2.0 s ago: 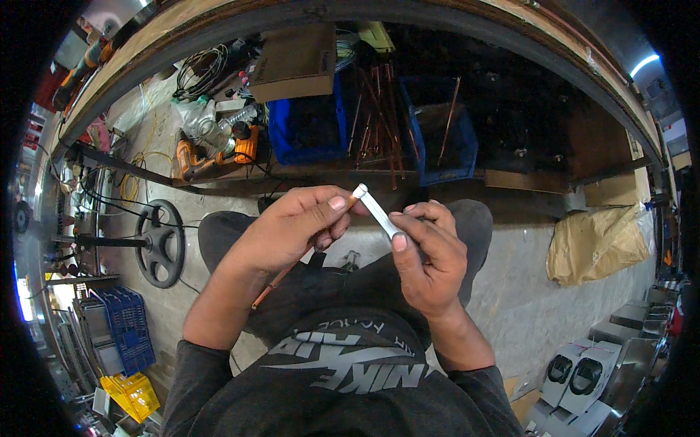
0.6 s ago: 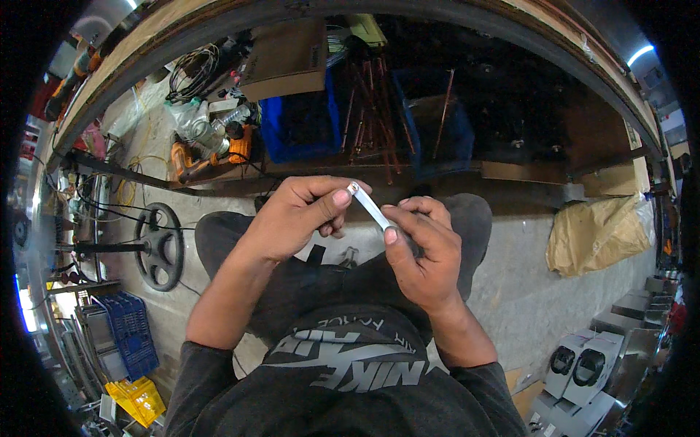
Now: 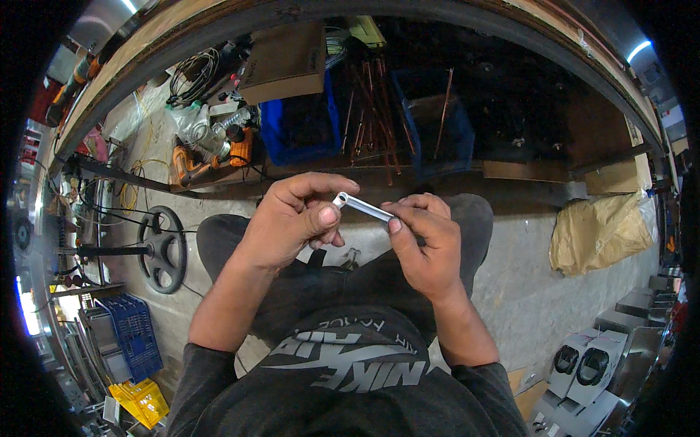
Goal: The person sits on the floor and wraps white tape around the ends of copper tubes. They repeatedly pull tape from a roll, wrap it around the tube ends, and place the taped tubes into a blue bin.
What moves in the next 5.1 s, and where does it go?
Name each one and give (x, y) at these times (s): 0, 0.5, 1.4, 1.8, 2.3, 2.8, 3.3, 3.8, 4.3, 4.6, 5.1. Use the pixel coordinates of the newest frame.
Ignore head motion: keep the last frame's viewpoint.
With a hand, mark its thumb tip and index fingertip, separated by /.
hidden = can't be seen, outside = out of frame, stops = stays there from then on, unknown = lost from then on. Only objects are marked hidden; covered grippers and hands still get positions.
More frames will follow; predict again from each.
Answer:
copper tube with brass nuts: (325, 222) (321, 215) (321, 212) (323, 218) (284, 203) (329, 222) (356, 217) (322, 220) (323, 241) (330, 249) (303, 234)
roll of white tape: (408, 226) (401, 243) (386, 229) (380, 223) (335, 288) (381, 220) (377, 237) (367, 234) (379, 219) stops
left hand: (336, 213)/(350, 187) (354, 215)/(357, 194) (355, 204)/(359, 197) (354, 210)/(361, 203) (353, 173)/(350, 171) (276, 125)/(277, 134) (280, 186)/(272, 180) (309, 215)/(319, 201) (341, 233)/(347, 204) (366, 247)/(359, 215) (346, 210)/(345, 223)
right hand: (391, 226)/(388, 208) (388, 243)/(385, 222) (364, 229)/(371, 196) (353, 224)/(361, 210) (333, 295)/(344, 292) (366, 234)/(376, 203) (364, 228)/(360, 215) (343, 241)/(346, 218) (385, 244)/(390, 174) (372, 237)/(358, 191) (361, 237)/(365, 171)

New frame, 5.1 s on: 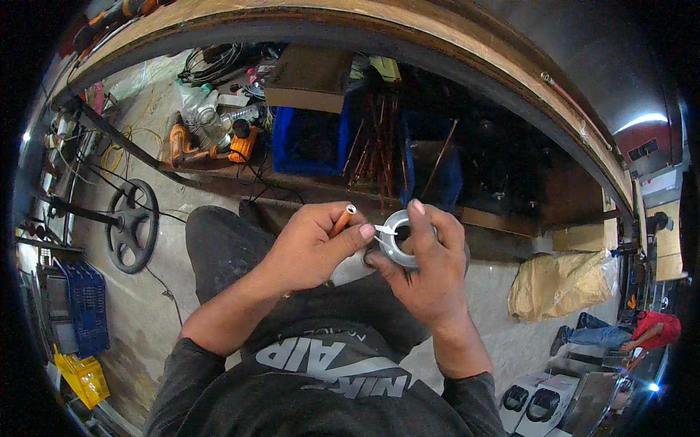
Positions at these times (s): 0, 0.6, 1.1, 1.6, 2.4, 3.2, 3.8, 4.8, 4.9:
copper tube with brass nuts: (325, 243) (347, 227) (349, 229) (375, 232) (427, 234) (448, 251) (443, 250) (423, 265) (429, 253)
roll of white tape: (402, 238) (386, 238) (378, 232) (423, 230) (466, 250) (484, 257) (478, 257) (490, 252) (488, 249)
left hand: (372, 228)/(363, 239) (376, 216)/(374, 213) (371, 203)/(374, 196) (415, 206)/(413, 201) (455, 212)/(465, 206) (459, 266)/(477, 244) (454, 256)/(468, 246) (440, 273)/(431, 277) (445, 262)/(435, 267)
right hand: (377, 254)/(407, 200) (386, 238)/(383, 223) (375, 241)/(378, 207) (420, 225)/(421, 206) (463, 245)/(466, 235) (456, 272)/(463, 260) stops

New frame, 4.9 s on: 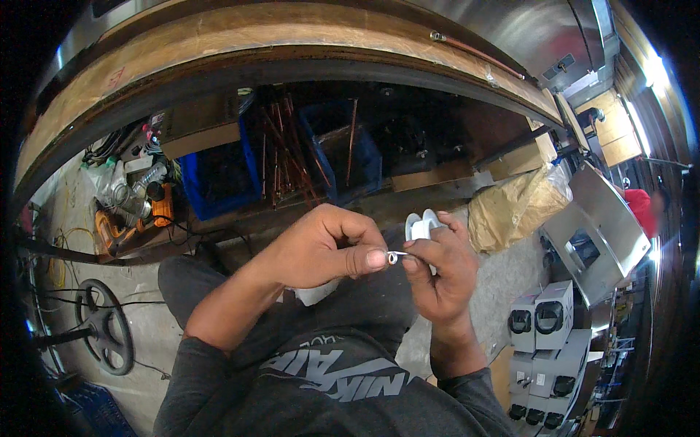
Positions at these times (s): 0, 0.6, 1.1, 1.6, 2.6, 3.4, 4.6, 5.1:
copper tube with brass nuts: (366, 260) (317, 237) (336, 244) (324, 253) (370, 238) (371, 239) (302, 246) (308, 235)
roll of white tape: (423, 229) (407, 240) (400, 238) (411, 232) (408, 226) (405, 220) (407, 216) (386, 229)
left hand: (384, 265)/(378, 269) (387, 235)/(385, 224) (384, 219)/(371, 218) (364, 203)/(375, 183) (388, 235)/(394, 221) (375, 226)/(388, 211) (379, 265)/(371, 252) (380, 272)/(367, 253)
right hand: (395, 261)/(401, 249) (392, 243)/(391, 231) (387, 233)/(389, 217) (397, 226)/(392, 222) (390, 244)/(391, 230) (394, 237)/(388, 228) (397, 243)/(395, 235) (385, 251)/(381, 245)

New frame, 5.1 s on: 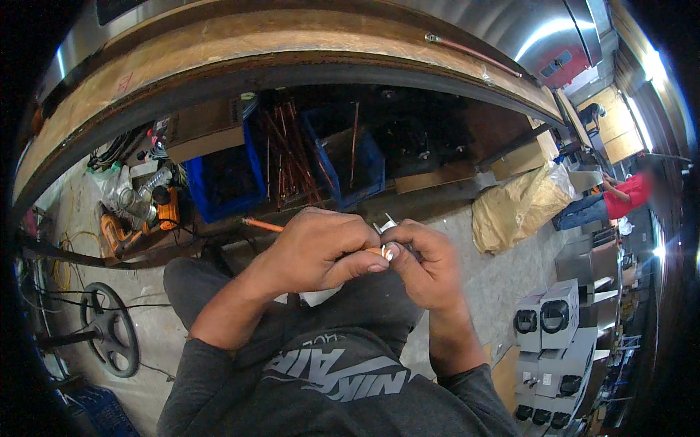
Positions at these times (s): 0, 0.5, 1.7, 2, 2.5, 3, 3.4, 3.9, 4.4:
copper tube with brass nuts: (312, 235) (296, 235) (336, 224) (335, 228) (332, 237) (333, 233) (334, 233) (330, 230) (319, 230)
left hand: (381, 270)/(369, 251) (376, 220)/(372, 204) (373, 208)/(376, 199) (376, 210)/(369, 212) (373, 221)/(374, 220) (371, 212)/(374, 219) (374, 217)/(370, 213) (368, 205)/(372, 212) (361, 198)/(360, 205)
right hand: (387, 249)/(383, 244) (384, 235)/(381, 218) (376, 235)/(383, 204) (377, 234)/(386, 202) (378, 230)/(384, 206) (379, 228)/(385, 206) (379, 226)/(387, 203) (383, 230)/(393, 204) (384, 235)/(393, 210)

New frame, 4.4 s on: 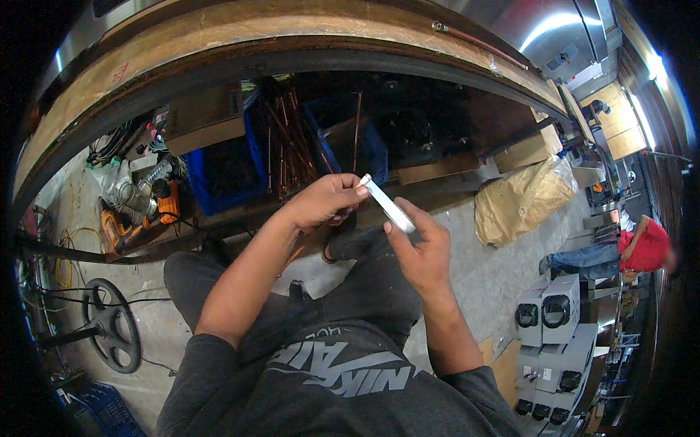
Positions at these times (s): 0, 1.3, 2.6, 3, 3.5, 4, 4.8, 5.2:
copper tube with brass nuts: (323, 222) (334, 221) (336, 225) (337, 222) (306, 219) (327, 213) (329, 219) (341, 224)
left hand: (365, 189)/(364, 196) (375, 201)/(371, 210) (373, 203)/(374, 205) (374, 207)/(377, 200) (359, 192)/(361, 190) (364, 185)/(367, 185) (367, 194)/(373, 200) (378, 207)/(374, 207)
right hand: (389, 226)/(398, 201) (396, 214)/(394, 199) (393, 212)/(392, 198) (394, 211)/(392, 194) (399, 217)/(397, 201) (392, 223)/(391, 204) (398, 213)/(397, 210) (395, 211)/(393, 211)

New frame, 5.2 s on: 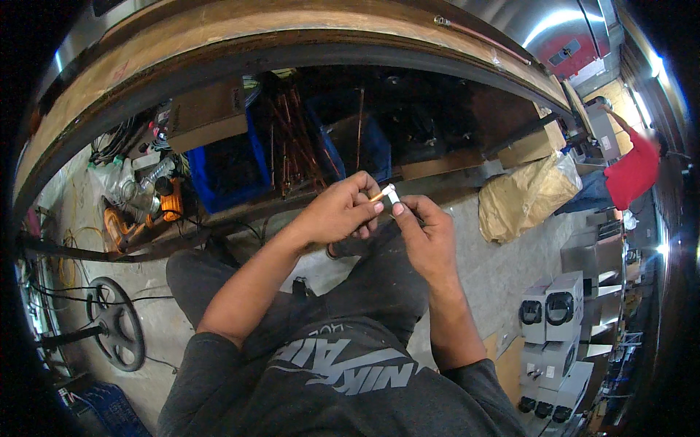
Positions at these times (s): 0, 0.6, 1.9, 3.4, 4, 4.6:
left hand: (381, 202)/(377, 203) (382, 206)/(382, 209) (390, 208)/(383, 199) (395, 207)/(397, 200) (381, 196)/(385, 190) (377, 199)/(377, 196)
right hand: (398, 207)/(396, 206) (397, 204)/(395, 198) (403, 200)/(402, 186) (405, 213)/(407, 194) (389, 205)/(389, 194) (383, 206)/(383, 202)

